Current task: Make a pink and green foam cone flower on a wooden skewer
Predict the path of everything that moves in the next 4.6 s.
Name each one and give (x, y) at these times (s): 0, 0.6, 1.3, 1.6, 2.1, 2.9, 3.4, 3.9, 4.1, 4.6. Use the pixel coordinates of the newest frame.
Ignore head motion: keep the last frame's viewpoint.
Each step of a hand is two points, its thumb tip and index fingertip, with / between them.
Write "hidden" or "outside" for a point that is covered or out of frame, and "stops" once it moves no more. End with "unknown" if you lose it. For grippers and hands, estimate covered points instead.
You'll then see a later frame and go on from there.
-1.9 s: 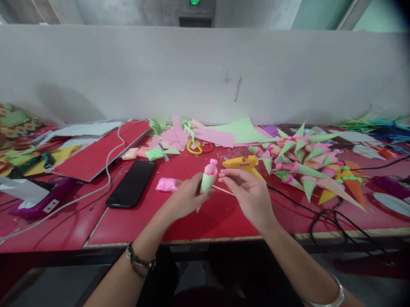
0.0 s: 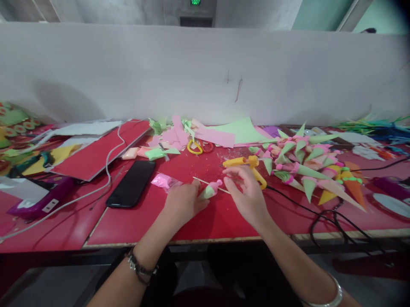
green cone with pink swirl top: (210, 190) (207, 199) (207, 199) (207, 199) (207, 199) (211, 190) (213, 182) (216, 186) stops
small piece of pink clay: hidden hidden (214, 182) (216, 183) (216, 184) (221, 182) (201, 183) (204, 184) stops
left hand: (210, 197)/(200, 189) (206, 170)/(216, 163) (217, 182)/(214, 188) (219, 186)/(217, 191) (199, 175)/(205, 172) (212, 196)/(205, 197) (216, 181)/(219, 182) (219, 184)/(224, 182) stops
right hand: (227, 179)/(224, 174) (211, 191)/(205, 185) (219, 187)/(212, 185) (219, 188)/(213, 188) (222, 186)/(218, 182) (224, 181)/(220, 183) (224, 181)/(220, 180) (225, 181)/(220, 180) (224, 182)/(218, 181) (223, 181)/(221, 177)

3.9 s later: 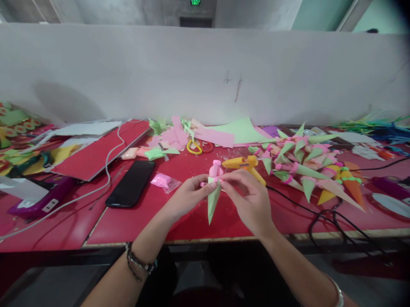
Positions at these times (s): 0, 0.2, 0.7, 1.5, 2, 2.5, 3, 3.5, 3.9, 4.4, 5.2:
green cone with pink swirl top: (214, 186) (214, 186) (215, 188) (214, 183) (219, 174) (210, 185) (209, 187) (206, 181) (210, 187) (211, 197) (211, 197)
small piece of pink clay: (203, 184) (203, 184) (203, 184) (201, 182) (190, 171) hidden hidden hidden hidden hidden hidden
left hand: (218, 184)/(222, 182) (218, 184)/(222, 181) (219, 185)/(222, 181) (216, 184)/(220, 178) (198, 173)/(202, 169) (208, 154)/(208, 150) (212, 157)/(212, 156) unknown
right hand: (224, 181)/(219, 180) (222, 182)/(217, 181) (222, 181)/(220, 177) (216, 184)/(217, 171) (213, 188)/(210, 189) (206, 201)/(200, 199) (207, 204)/(202, 202) (208, 193)/(202, 198) (214, 190)/(219, 200) (219, 186)/(213, 182) (228, 175)/(226, 177)

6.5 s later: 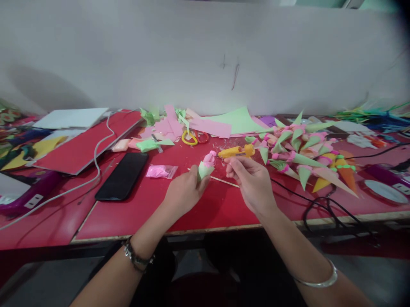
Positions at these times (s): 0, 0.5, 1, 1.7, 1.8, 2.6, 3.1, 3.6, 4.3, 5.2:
green cone with pink swirl top: (206, 168) (211, 170) (212, 170) (213, 168) (214, 168) (197, 159) (201, 159) (200, 158) (199, 162) (203, 164)
left hand: (207, 177)/(199, 177) (215, 179)/(207, 180) (217, 179)/(211, 179) (218, 181)/(212, 180) (218, 181)/(213, 179) (201, 162)/(204, 170) (210, 167)/(215, 173) (209, 164)/(204, 177) (215, 168)/(211, 179) (216, 169)/(222, 176)
right hand: (230, 161)/(225, 160) (223, 167)/(222, 164) (221, 169)/(219, 166) (222, 169)/(225, 159) (223, 167)/(225, 159) (208, 181)/(203, 169) (212, 179)/(204, 173) (212, 175)/(210, 172) (217, 174)/(212, 171) (228, 166)/(229, 171)

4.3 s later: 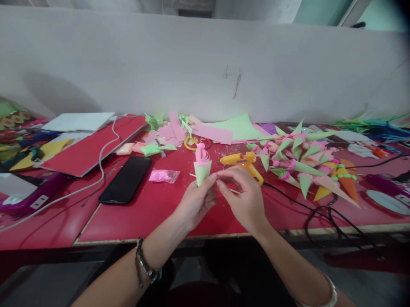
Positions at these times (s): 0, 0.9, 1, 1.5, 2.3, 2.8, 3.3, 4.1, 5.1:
green cone with pink swirl top: (202, 168) (206, 170) (205, 170) (203, 171) (207, 173) (213, 179) (216, 180) (217, 180) (203, 169)
small piece of pink clay: (217, 177) (220, 180) (219, 179) (218, 182) (222, 185) (229, 191) hidden hidden (218, 178)
left hand: (218, 175)/(213, 185) (218, 176)/(224, 183) (218, 176)/(225, 182) (219, 176)/(225, 185) (221, 179)/(226, 189) (228, 185)/(232, 197) (232, 189)/(231, 202) (233, 189)/(233, 202) (218, 176)/(214, 188)
right hand: (220, 180)/(214, 177) (231, 173)/(231, 178) (230, 173)/(230, 174) (233, 169)/(230, 165) (236, 167)/(231, 166) (230, 172)/(227, 168) (226, 177)/(221, 175) (224, 176)/(224, 167) (220, 182)/(216, 178)

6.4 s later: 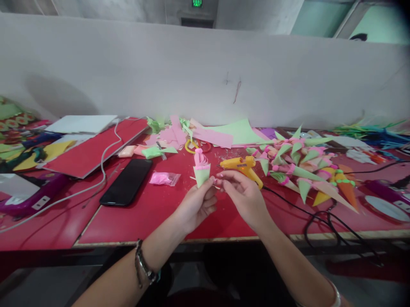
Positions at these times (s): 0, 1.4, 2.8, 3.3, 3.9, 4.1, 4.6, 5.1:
green cone with pink swirl top: (202, 171) (198, 169) (194, 166) stops
small piece of pink clay: (216, 180) (213, 180) (208, 179) stops
left hand: (217, 177)/(213, 189) (213, 176)/(213, 184) (208, 175)/(207, 184) (209, 176)/(202, 189) (208, 176)/(206, 185) stops
right hand: (221, 181)/(219, 177) (219, 181)/(219, 181) (214, 185)/(213, 184) (211, 185)/(207, 179) (218, 180)/(218, 181) (220, 179)/(221, 175) (218, 179)/(217, 174) (219, 180)/(216, 175)

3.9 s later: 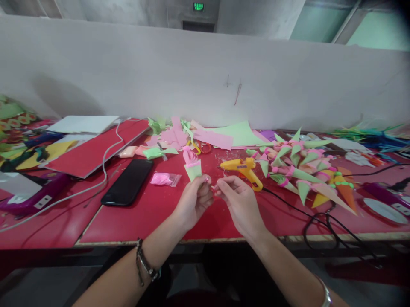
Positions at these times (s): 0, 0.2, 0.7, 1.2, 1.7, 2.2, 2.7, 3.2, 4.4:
right hand: (218, 180)/(219, 182) (221, 180)/(222, 176) (219, 180)/(218, 175) (220, 181)/(217, 175) (217, 183)/(216, 177) (224, 175)/(218, 178) (218, 183)/(214, 175) (220, 180)/(216, 176) (220, 181)/(219, 179)

